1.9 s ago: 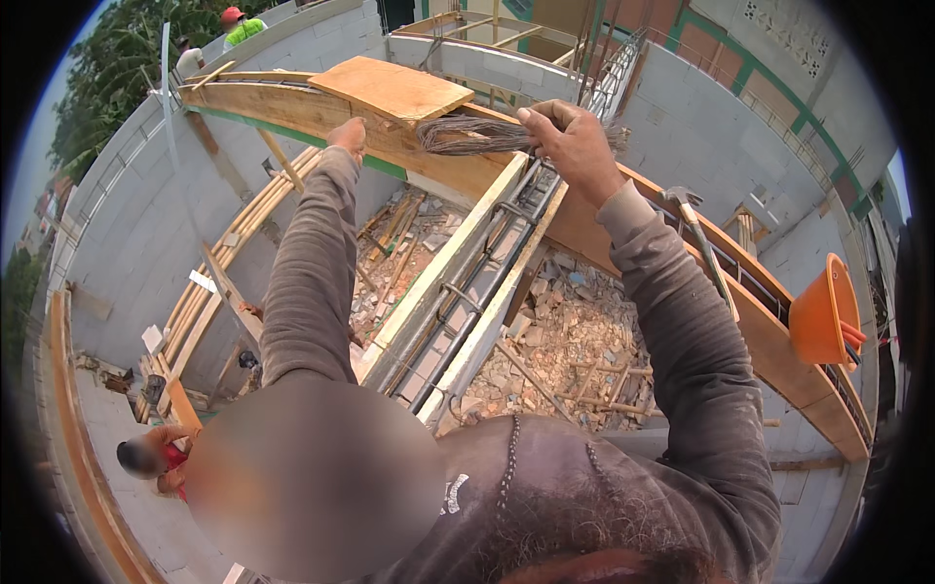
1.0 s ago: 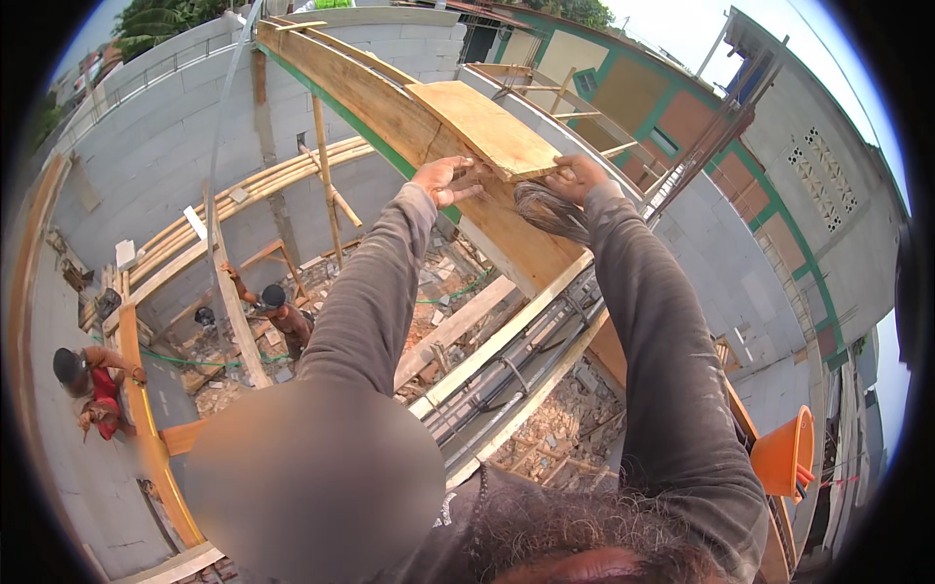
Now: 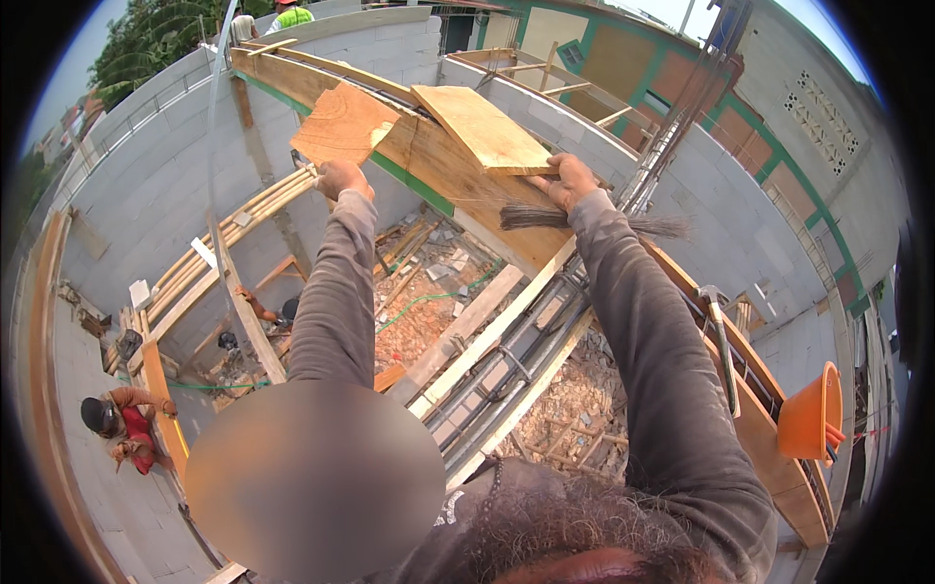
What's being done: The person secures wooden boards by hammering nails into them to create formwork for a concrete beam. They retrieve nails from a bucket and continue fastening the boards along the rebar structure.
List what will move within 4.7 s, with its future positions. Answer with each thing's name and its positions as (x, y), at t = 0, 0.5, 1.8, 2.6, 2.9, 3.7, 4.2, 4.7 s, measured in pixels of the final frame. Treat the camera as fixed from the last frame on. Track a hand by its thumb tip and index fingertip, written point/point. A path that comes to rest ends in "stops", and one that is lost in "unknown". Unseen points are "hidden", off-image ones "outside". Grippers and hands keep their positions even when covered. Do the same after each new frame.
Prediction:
large plywood board: (484, 128) (459, 128) (514, 167) stops
small rectangular plywood piece: (345, 126) (359, 111) (495, 306) (515, 319) (513, 317) (549, 318) (585, 290) (572, 316)
claw hammer: (719, 333) (719, 333) (712, 310) (598, 323) (850, 372) (659, 298) (705, 277) (741, 283)
left hand: (330, 163)/(337, 167) (337, 136)/(338, 153) (457, 249)/(433, 271) (471, 275)/(444, 290) (467, 279)/(439, 289) (529, 305)/(500, 291) (560, 305)/(528, 264) (554, 304)/(572, 304)
right hand: (551, 159)/(544, 157) (528, 160)/(538, 164) (720, 345)/(721, 350) (643, 388)/(651, 376) (796, 351)/(770, 347) (573, 363)/(574, 341) (608, 343)/(624, 308) (652, 348)/(632, 316)

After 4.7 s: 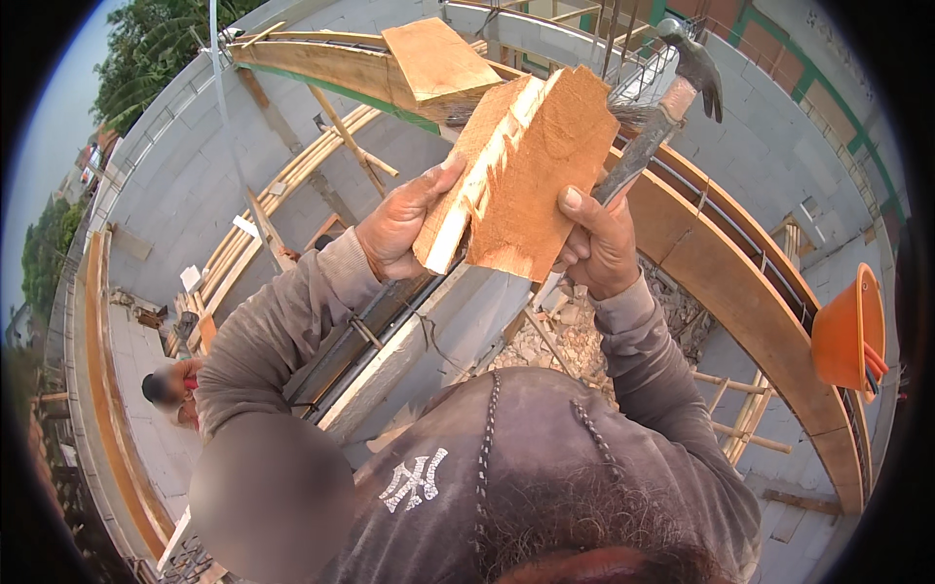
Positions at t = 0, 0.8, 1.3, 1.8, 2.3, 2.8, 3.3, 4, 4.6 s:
small rectangular plywood piece: (479, 168) (457, 205) (477, 221) (478, 211) (472, 209) (483, 215) (476, 215) (489, 205) (493, 204)
jagged plywood offcut: (545, 175) (452, 53) (466, 79) stops
claw hammer: (668, 112) (485, 19) (474, 52) (532, 40) (612, 237) (559, 188) (530, 196) (563, 220) (570, 230)
left hand: (451, 155)/(494, 165) (432, 199)/(425, 202) (456, 225)/(436, 205) (457, 199)/(450, 187) (448, 191)/(444, 187) (483, 266)/(446, 195) (483, 256)/(442, 189) (492, 257)/(452, 190) (490, 256)/(453, 193)
right hand: (571, 191)/(555, 167) (466, 36)/(476, 53) (472, 76)/(498, 73) (520, 52)/(526, 64) (602, 305)/(610, 327) (610, 265)/(610, 262) (597, 265)/(601, 263) (598, 304)/(596, 291) (562, 309)/(561, 315)

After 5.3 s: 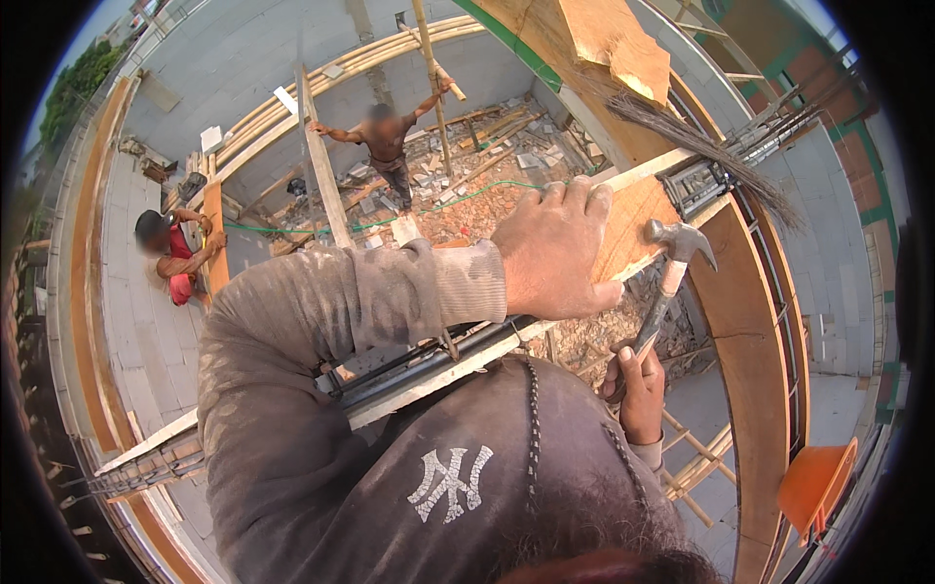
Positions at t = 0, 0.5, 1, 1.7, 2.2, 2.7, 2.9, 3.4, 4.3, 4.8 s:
small rectangular plywood piece: (634, 226) (632, 226) (630, 228) (684, 268) (685, 232) (646, 173) (632, 175) (751, 247) (771, 260) hidden
claw hammer: (671, 280) (669, 280) (672, 277) (766, 318) (807, 216) (758, 303) (715, 347) (612, 396) (515, 481) (557, 487)
left hand: (607, 285)/(592, 186) (609, 292)/(593, 186) (601, 291)/(593, 191) (624, 330)/(668, 214) (629, 254)/(636, 197) (624, 199)/(622, 155) (610, 174)/(611, 153) (747, 239)/(727, 201) (760, 273)/(751, 214) (844, 445)/(836, 398)
right hand: (627, 347)/(617, 350) (626, 343)/(616, 345) (627, 343)/(615, 343) (694, 333)/(685, 319) (706, 259)/(698, 244) (696, 317)/(681, 311) (673, 347)/(658, 364) (591, 410)/(587, 425) (497, 475)/(493, 476) (546, 481)/(534, 482)

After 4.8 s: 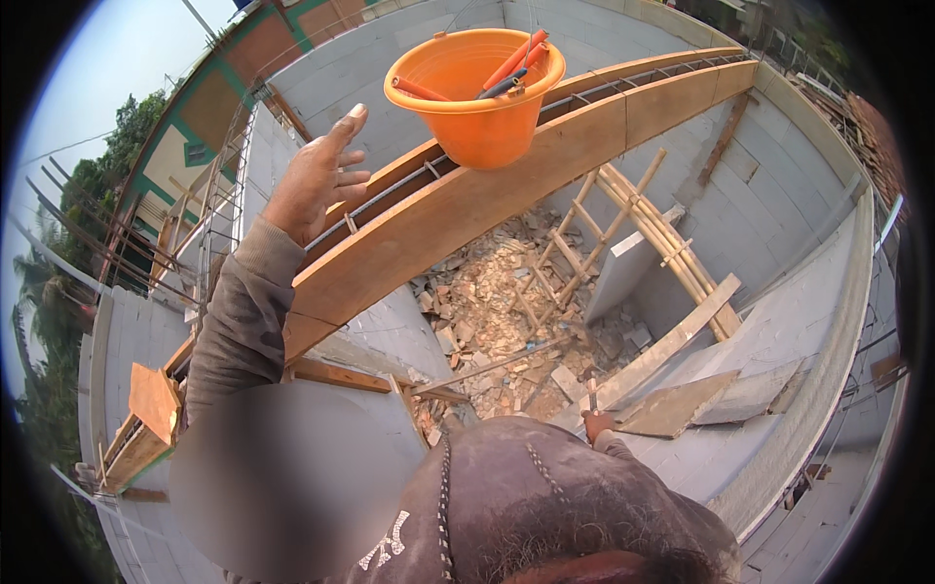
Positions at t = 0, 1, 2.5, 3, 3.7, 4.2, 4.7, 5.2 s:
claw hammer: (592, 394) (703, 271) (618, 326) (593, 322) (586, 333) (585, 346) (593, 346) (586, 343)
orange plastic bucket: (476, 96) (549, 304) (494, 381) (481, 385) (481, 394) (484, 401) (477, 395) (476, 395)
left hand: (358, 121)/(348, 142) (484, 353)/(490, 335) (476, 390)/(473, 390) (519, 368)/(522, 340) (507, 388)/(515, 361) (504, 417)/(499, 397) (496, 377)/(491, 373) (521, 372)/(528, 357)
right hand: (582, 411)/(584, 421) (650, 299)/(654, 282) (553, 390)/(569, 357) (534, 396)/(548, 358) (530, 407)/(544, 373) (529, 414)/(545, 381) (528, 412)/(546, 386) (524, 410)/(540, 381)

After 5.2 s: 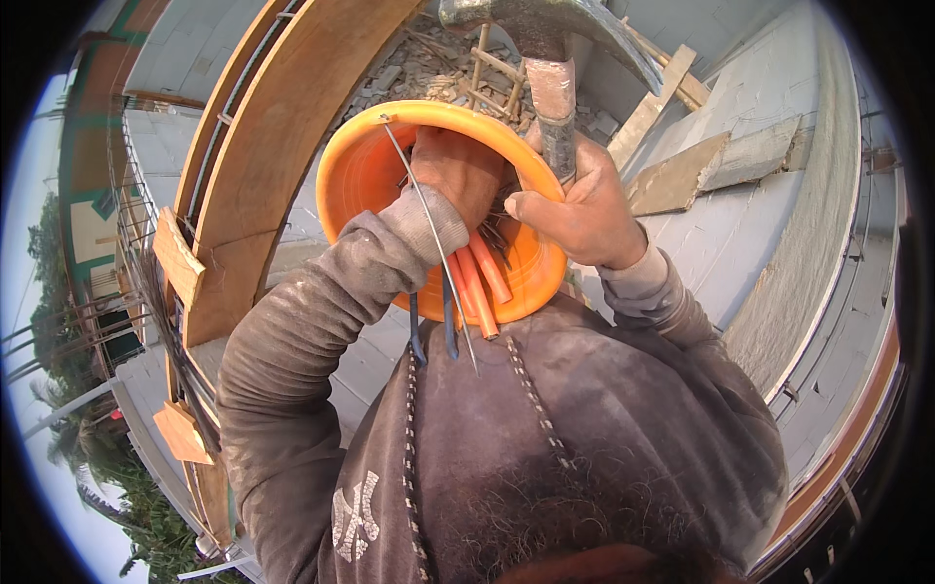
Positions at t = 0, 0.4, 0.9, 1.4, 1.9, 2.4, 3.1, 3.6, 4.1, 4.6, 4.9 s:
claw hammer: (551, 88) (531, 95) (546, 83) (570, 73) (570, 74) (593, 68) (596, 65) hidden hidden (847, 257) (816, 267)
orange plastic bucket: (443, 213) (449, 220) (453, 210) (470, 202) (470, 201) (485, 183) (479, 183) outside outside stops
handful of steel nails: hidden hidden (499, 180) (477, 158) (480, 178) (459, 153) (462, 158) (251, 1) hidden hidden hidden
left hand: (490, 171)/(491, 151) (494, 195)/(504, 180) (484, 202)/(489, 199) (462, 179)/(481, 190) (464, 172)/(494, 183) (446, 135)/(463, 146) (454, 165)/(453, 148) unknown
right hand: (508, 203)/(513, 158) (503, 210)/(492, 151) (521, 196)/(505, 150) (534, 185)/(527, 137) (535, 180)/(535, 137) (546, 157)/(551, 121) (548, 155)/(556, 116) outside unknown

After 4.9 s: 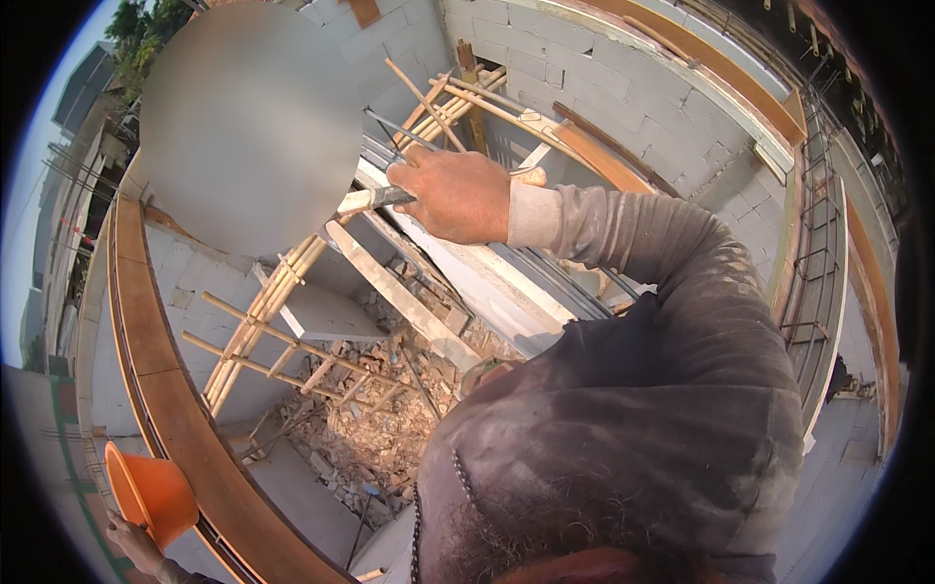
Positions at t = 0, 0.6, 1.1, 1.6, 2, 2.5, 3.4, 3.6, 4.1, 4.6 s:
claw hammer: (365, 200) (360, 224) (353, 226) (346, 229) (358, 216) (527, 116) (836, 514) (822, 506) (779, 482) (783, 486)
left hand: (114, 512)/(108, 512) (107, 466)/(94, 502) (354, 132)/(360, 114) (411, 151)/(380, 150) (418, 149)/(383, 150) (421, 146)/(400, 147) (415, 129)/(395, 141) (409, 123)/(400, 120) (378, 98)/(364, 100) (675, 205)/(666, 178)
right hand: (408, 213)/(403, 185) (426, 221)/(409, 200) (407, 234)/(400, 208) (385, 244)/(387, 215) (404, 235)/(408, 216) (547, 186)/(576, 187) (819, 507)/(795, 526) (808, 507)/(796, 522) (761, 496)/(759, 505) (765, 499)/(765, 505)

